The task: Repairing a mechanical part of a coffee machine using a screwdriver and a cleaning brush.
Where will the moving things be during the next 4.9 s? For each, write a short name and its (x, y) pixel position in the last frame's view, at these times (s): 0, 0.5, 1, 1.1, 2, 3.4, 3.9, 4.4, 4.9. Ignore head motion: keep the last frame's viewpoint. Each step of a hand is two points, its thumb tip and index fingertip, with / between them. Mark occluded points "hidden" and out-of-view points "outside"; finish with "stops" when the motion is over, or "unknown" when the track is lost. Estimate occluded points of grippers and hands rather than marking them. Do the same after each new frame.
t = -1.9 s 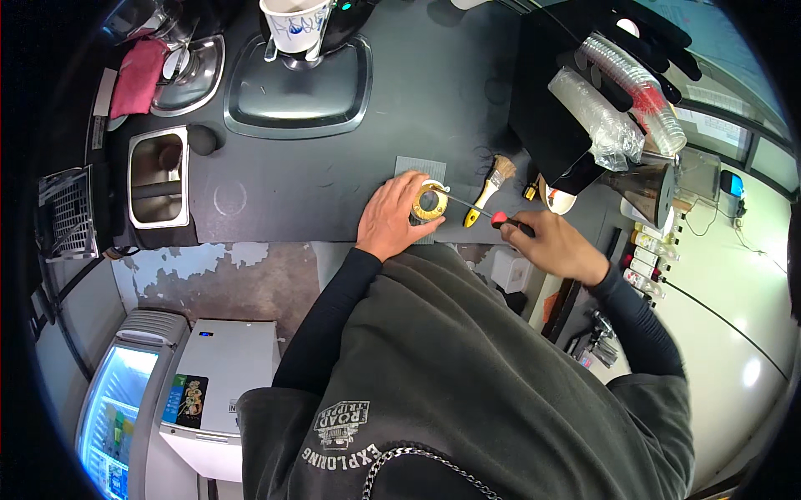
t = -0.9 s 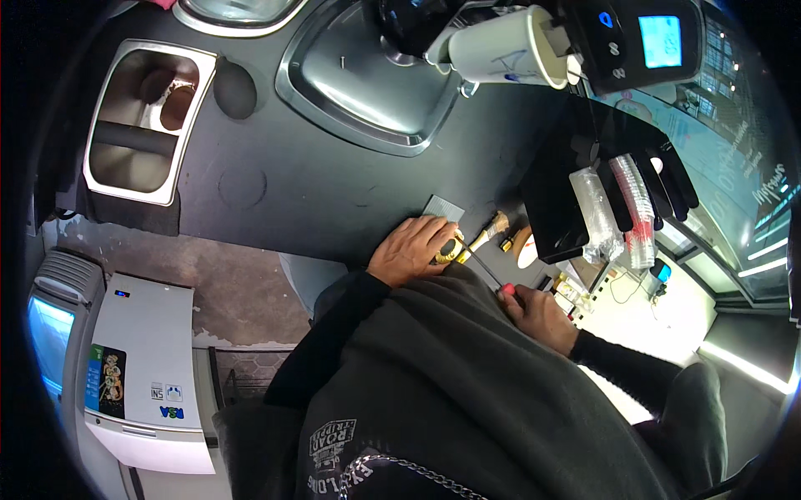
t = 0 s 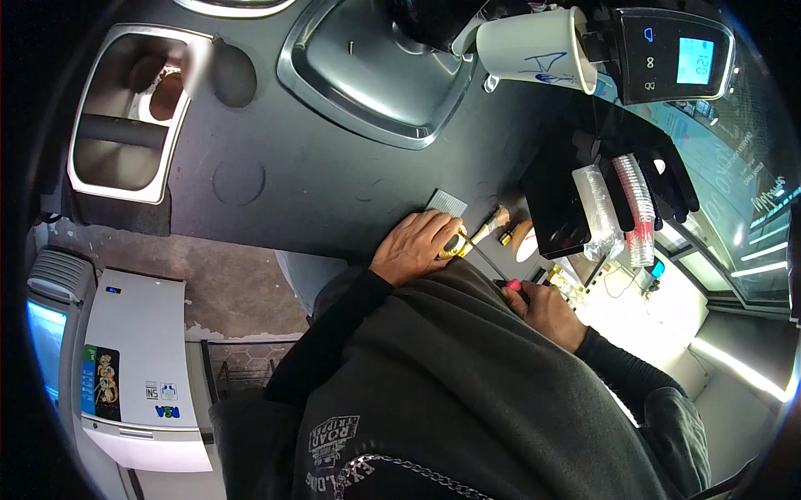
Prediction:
red and black handled screwdriver: (501, 276) (502, 275) (505, 271) (507, 273) (498, 282) (475, 287) (515, 299) (509, 314) (498, 321)
round gold and silver grinder burr assembly: (452, 244) (450, 241) (453, 243) (454, 243) (433, 233) (428, 233) (434, 233) (460, 245) (460, 245)
right hand: (506, 290)/(520, 302) (503, 288)/(520, 296) (505, 287)/(525, 291) (510, 290)/(529, 289) (496, 302)/(482, 300) (484, 311)/(481, 304) (510, 326)/(506, 308) (504, 342)/(504, 322) (497, 345)/(498, 327)

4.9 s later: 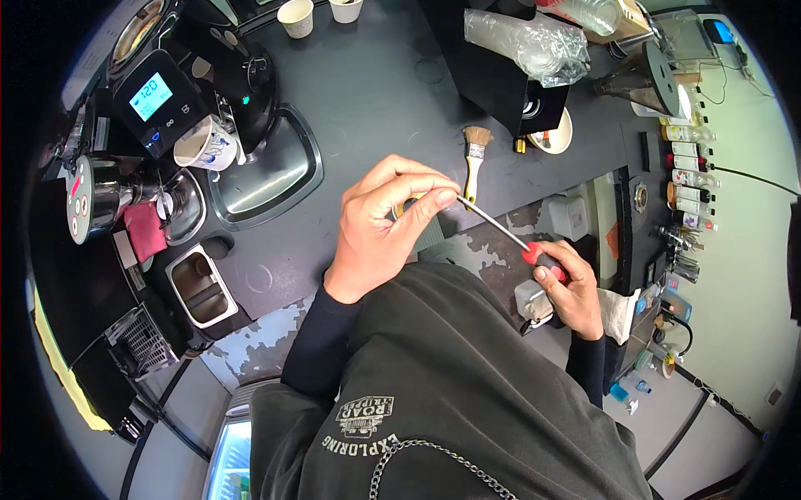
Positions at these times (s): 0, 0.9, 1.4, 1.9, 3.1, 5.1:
red and black handled screwdriver: (521, 244) (505, 239) (483, 229) (483, 245) (491, 240) (493, 257)
left hand: (449, 201)/(451, 191) (242, 250)/(248, 248) (185, 277)/(193, 281) (180, 283)/(184, 280) (414, 230)/(402, 175) (414, 227)/(391, 174)
right hand: (532, 272)/(533, 249) (520, 266)/(514, 249) (502, 255)/(496, 235) (497, 275)/(492, 256) (505, 267)/(502, 250) (508, 287)/(514, 266)

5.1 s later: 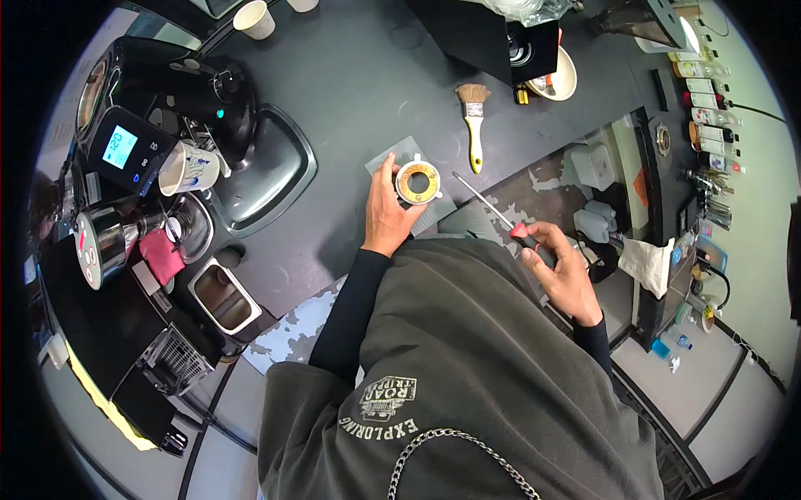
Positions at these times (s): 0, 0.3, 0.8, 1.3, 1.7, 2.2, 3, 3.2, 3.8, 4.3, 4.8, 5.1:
red and black handled screwdriver: (507, 222) (496, 222) (489, 218) (489, 219) (472, 217) (480, 186) (488, 202) (481, 192) stops
round gold and silver grinder burr assembly: (418, 182) (416, 190) (415, 187) (416, 187) (420, 185) (429, 181) stops
left hand: (422, 201)/(386, 152) (425, 206)/(380, 156) (428, 203)/(387, 153) (436, 204)/(414, 159) (441, 198)/(420, 159) (451, 195)/(429, 157) (457, 194)/(431, 157) (455, 193)/(428, 156) (457, 193)/(431, 155) (453, 191)/(425, 153) (453, 190)/(424, 152) (440, 188)/(421, 153)
right hand: (526, 254)/(531, 230) (521, 246)/(523, 225) (509, 244)/(517, 226) (510, 231)/(515, 236) (488, 215)/(494, 245) (483, 194)/(526, 205) (488, 211)/(522, 202) (490, 186)/(510, 217) (475, 203)/(522, 210) (480, 200)/(523, 199) stops

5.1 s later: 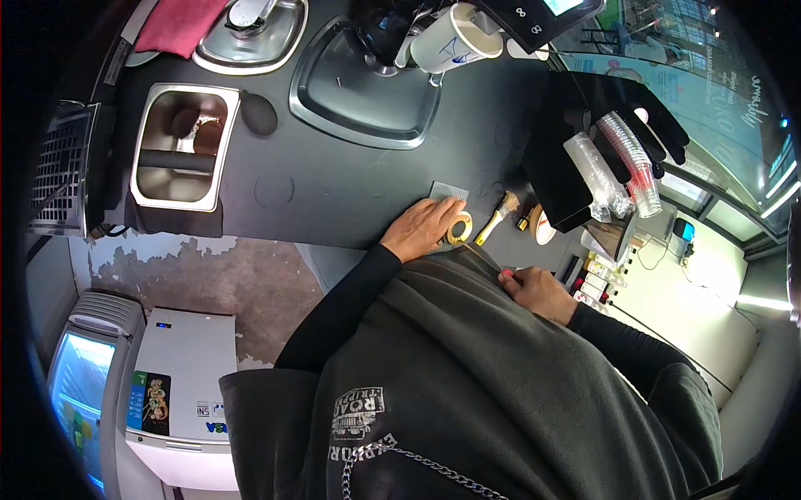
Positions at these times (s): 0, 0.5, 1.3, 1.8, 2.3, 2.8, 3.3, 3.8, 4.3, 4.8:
red and black handled screwdriver: (498, 269) (498, 270) (499, 273) (502, 281) (519, 245) (519, 255) (514, 260) (506, 262) (503, 241) (499, 256)
round gold and silver grinder burr assembly: (458, 227) (456, 231) (458, 235) (459, 230) (435, 225) (428, 226) (443, 217) (445, 223) (444, 215) (443, 226)
left hand: (441, 236)/(463, 207) (437, 237)/(459, 210) (441, 236)/(461, 211) (440, 237)/(466, 208) (419, 240)/(439, 205) (411, 241)/(442, 204) (427, 235)/(453, 202) (433, 240)/(452, 203) (435, 230)/(452, 195) (436, 235)/(451, 205)
right hand: (501, 272)/(512, 286) (499, 275)/(514, 291) (500, 282)/(519, 293) (507, 292)/(522, 290) (521, 262)/(530, 245) (525, 256)/(518, 271) (533, 269)/(529, 262) (504, 266)/(507, 290) (506, 239)/(509, 258) (500, 256)/(507, 276)

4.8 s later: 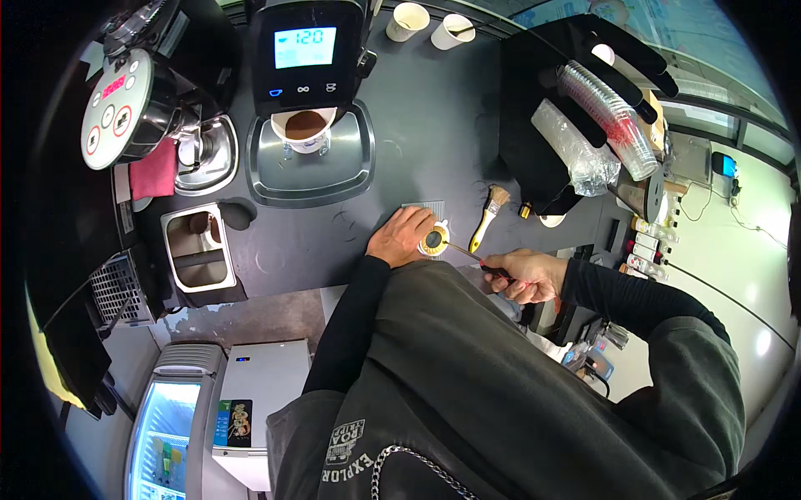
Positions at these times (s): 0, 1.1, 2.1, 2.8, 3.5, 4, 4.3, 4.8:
red and black handled screwdriver: (481, 261) (479, 261) (429, 373) (496, 381) (494, 374) (504, 381) (504, 380) (502, 366)
round gold and silver grinder burr assembly: (433, 239) (435, 239) (336, 347) (456, 390) (444, 388) (453, 400) (453, 398) (447, 387)
left hand: (430, 249)/(434, 218) (426, 231)/(435, 218) (339, 371)/(315, 298) (472, 395)/(442, 364) (462, 383)/(429, 363) (470, 401)/(438, 381) (470, 395)/(438, 375) (463, 378)/(432, 363)
right hand: (483, 260)/(490, 280) (479, 264)/(493, 284) (443, 384)/(447, 385) (511, 379)/(514, 388) (508, 384)/(517, 369) (515, 373)/(520, 384) (514, 384)/(522, 381) (513, 374)/(522, 358)

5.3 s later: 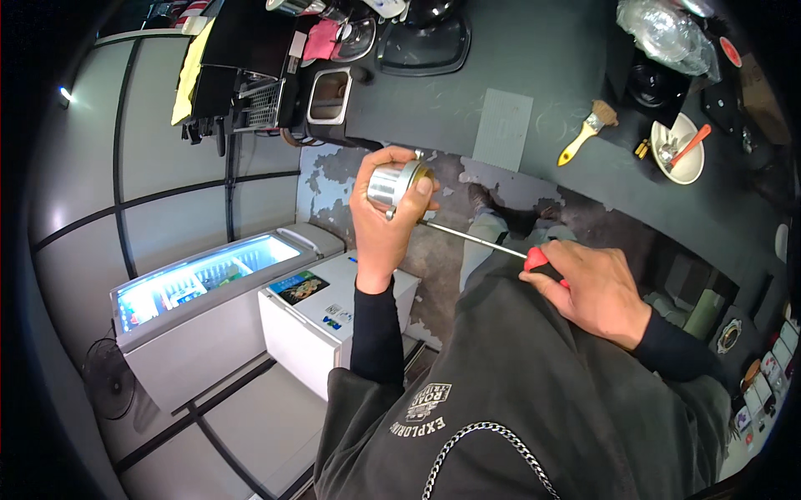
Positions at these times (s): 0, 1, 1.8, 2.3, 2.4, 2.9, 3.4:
red and black handled screwdriver: (519, 255) (549, 154) (590, 204) (639, 223) (641, 224) (630, 228) (609, 191)
round gold and silver grinder burr assembly: (399, 186) (427, 84) (493, 109) (486, 111) (490, 110) (501, 126) (500, 126)
left hand: (421, 176)/(407, 153) (384, 53)/(439, 53) (473, 83)/(498, 98) (473, 101)/(475, 99) (493, 110)/(473, 99) (517, 143)/(483, 114) (512, 144)/(483, 100)
right hand: (528, 282)/(551, 261) (539, 181)/(552, 183) (571, 222)/(581, 226) (632, 246)/(635, 249) (634, 250)/(638, 250) (629, 255)/(633, 255) (608, 218)/(619, 223)

